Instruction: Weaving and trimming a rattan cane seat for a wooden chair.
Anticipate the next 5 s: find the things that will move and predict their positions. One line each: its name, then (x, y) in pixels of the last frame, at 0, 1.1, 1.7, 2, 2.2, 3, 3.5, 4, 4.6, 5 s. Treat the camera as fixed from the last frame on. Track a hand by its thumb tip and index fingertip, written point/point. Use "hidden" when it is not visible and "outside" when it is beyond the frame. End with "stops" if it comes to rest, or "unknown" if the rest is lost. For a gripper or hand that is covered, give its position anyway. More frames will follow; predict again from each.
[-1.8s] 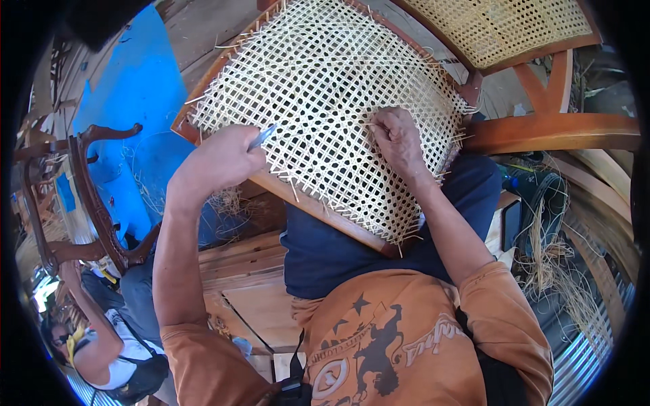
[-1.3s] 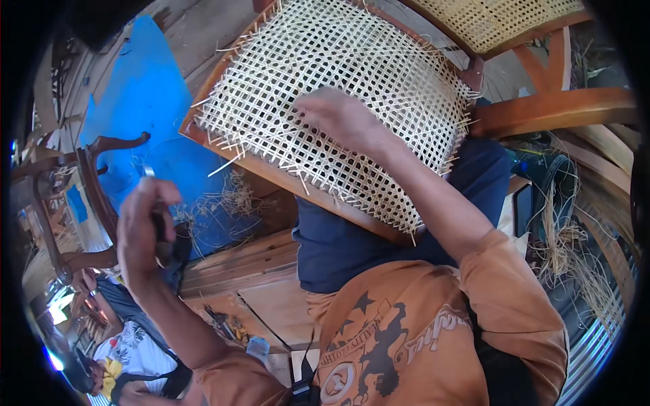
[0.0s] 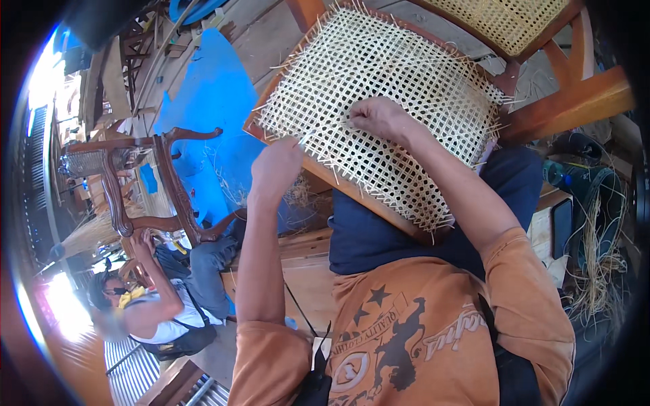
small knife with dark handle: (301, 141) hidden (255, 146) (258, 127) (274, 137) hidden hidden hidden (265, 139) (304, 140)
left hand: (296, 145)/(291, 153) (324, 136)/(316, 140) (251, 149)/(241, 152) (254, 128)/(243, 135) (267, 139)/(262, 142) (314, 136)/(312, 139) (316, 144)/(310, 140) (301, 140)/(294, 143) (260, 141)/(245, 150) (292, 138)/(287, 139)
right hand: (351, 125)/(356, 127) (341, 127)/(340, 123) (335, 115)/(338, 118) (308, 134)/(302, 129) (312, 132)/(314, 133) (339, 125)/(337, 122) (338, 121)/(336, 119) (334, 130)/(330, 124) (318, 112)/(314, 108) (309, 124)/(310, 122)

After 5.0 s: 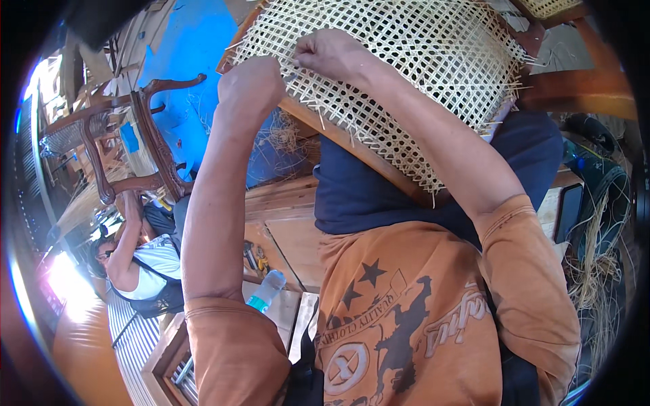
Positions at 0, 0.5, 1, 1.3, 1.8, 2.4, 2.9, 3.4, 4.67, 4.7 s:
small knife with dark handle: (287, 78) (269, 80) (252, 82) (242, 83) (374, 94) (383, 96) (386, 113) (498, 167) (546, 175) (544, 171)
left hand: (273, 76)/(268, 78) (286, 78)/(284, 80) (286, 78)/(281, 81) (240, 83)/(227, 90) (389, 98)/(377, 111) (303, 82)/(285, 88) (295, 86)/(289, 89) (420, 125)/(407, 90) (425, 68)/(405, 46) (426, 68)/(406, 46)
right hand: (294, 60)/(296, 58) (315, 59)/(314, 55) (311, 64)/(309, 58) (312, 55)/(318, 51) (391, 123)/(369, 92) (379, 108)/(380, 94) (385, 130)/(383, 108) (493, 187)/(493, 166) (543, 179)/(537, 167) (541, 179)/(536, 166)

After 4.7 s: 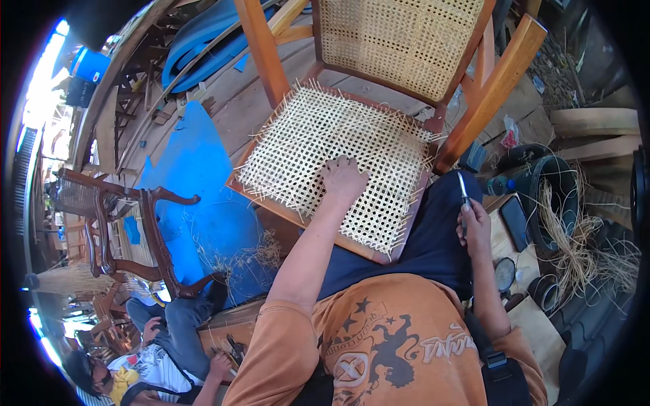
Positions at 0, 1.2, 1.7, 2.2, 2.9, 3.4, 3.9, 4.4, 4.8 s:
small knife with dark handle: (465, 200) (263, 205) (269, 203) (274, 201) hidden hidden (260, 198) (263, 202) (263, 203)
left hand: (364, 172)/(349, 161) (257, 211)/(254, 209) (274, 205)/(265, 206) (273, 210)/(265, 210) (271, 201)/(261, 209) (245, 196)/(235, 203) (253, 200)/(240, 207) (259, 201)/(247, 208) (260, 202)/(249, 212)
right hand: (464, 205)/(460, 201) (275, 183)/(273, 186) (276, 185)/(276, 188) (287, 184)/(287, 181) (285, 189)/(284, 186) (283, 186)/(280, 188) (267, 190)/(268, 193) stops

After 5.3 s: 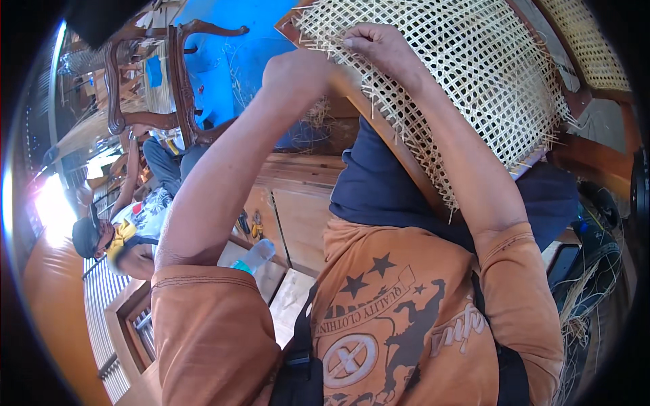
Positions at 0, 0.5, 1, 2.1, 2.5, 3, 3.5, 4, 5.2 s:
small knife with dark handle: (328, 63) (332, 62) (333, 61) (302, 63) (322, 64) (327, 58) (316, 63) (325, 65) (297, 59)
left hand: (328, 63)/(310, 69) (327, 69)/(313, 71) (328, 71)/(314, 77) (316, 65)/(304, 73) (328, 67)/(318, 60) (326, 67)/(315, 64) (321, 70)/(317, 60) (327, 74)/(319, 65) (300, 65)/(296, 58)
right hand: (345, 42)/(342, 46) (348, 48)/(352, 47) (357, 44)/(367, 43) (342, 52)/(347, 48) (350, 54)/(348, 50) (348, 57)/(354, 53) (350, 55)/(350, 52) (346, 54)/(346, 52) (348, 55)/(344, 49)

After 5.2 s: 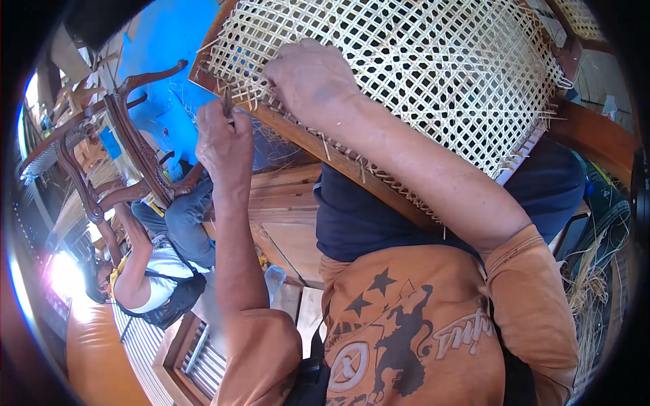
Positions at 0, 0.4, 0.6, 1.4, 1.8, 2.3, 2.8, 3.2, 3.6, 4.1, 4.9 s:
small knife with dark handle: (229, 108) (225, 101) (239, 98) (330, 165) (336, 146) (328, 148) (322, 141) (321, 133) (312, 146) (316, 129) (333, 128)
left hand: (234, 113)/(226, 107) (249, 99)/(244, 116) (248, 106)/(244, 111) (232, 111)/(225, 110) (251, 116)/(250, 123) (254, 111)/(250, 119) (257, 109)/(251, 116) (259, 106)/(252, 114) (256, 105)/(248, 113) (250, 101)/(242, 115) (247, 106)/(247, 116)
right hand: (281, 84)/(275, 77) (347, 78)/(346, 72) (290, 87)/(281, 81) (312, 136)/(307, 161) (317, 106)/(312, 137) (302, 112)/(301, 138) (299, 105)/(295, 130) (296, 95)/(289, 118) (291, 109)/(291, 131) (294, 87)/(285, 112) (302, 103)/(310, 125)

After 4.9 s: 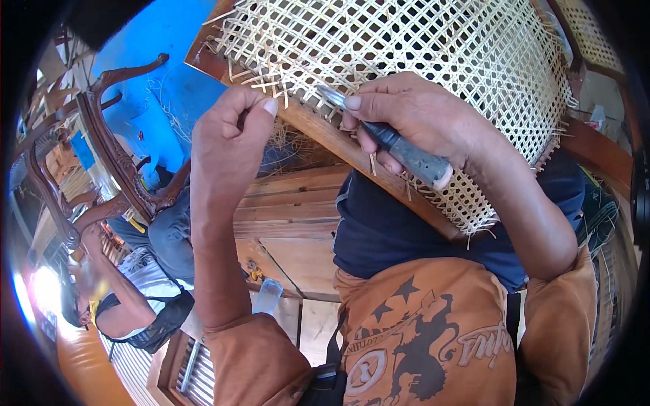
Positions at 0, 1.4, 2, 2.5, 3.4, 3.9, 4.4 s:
small knife with dark handle: (388, 139) (365, 134) (404, 45) (325, 50) (316, 68) (389, 17) (474, 108)
left hand: (270, 103)/(267, 115) (274, 88)/(262, 99) (281, 84)/(269, 90) (282, 83)/(272, 87) (285, 87)/(279, 92) (249, 90)/(246, 91) (261, 93)/(241, 105)
right hand: (351, 106)/(357, 132) (336, 97)/(346, 115) (365, 64)/(388, 71) (324, 67)/(333, 59) (335, 81)/(334, 64) (366, 44)/(375, 54) (454, 111)/(456, 111)

